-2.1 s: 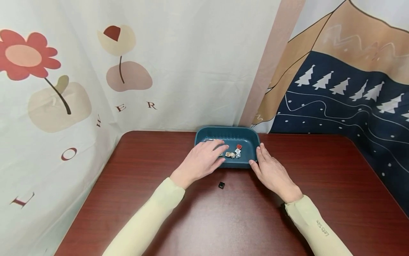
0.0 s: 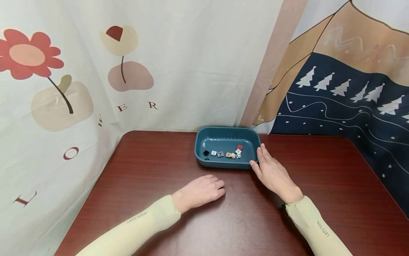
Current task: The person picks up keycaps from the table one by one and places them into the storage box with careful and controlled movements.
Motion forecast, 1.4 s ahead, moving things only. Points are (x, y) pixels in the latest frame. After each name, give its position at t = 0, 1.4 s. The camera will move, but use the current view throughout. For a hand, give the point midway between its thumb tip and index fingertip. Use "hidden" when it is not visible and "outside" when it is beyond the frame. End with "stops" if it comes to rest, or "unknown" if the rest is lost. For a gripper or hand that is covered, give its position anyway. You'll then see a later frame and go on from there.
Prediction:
left hand: (212, 191) (208, 161)

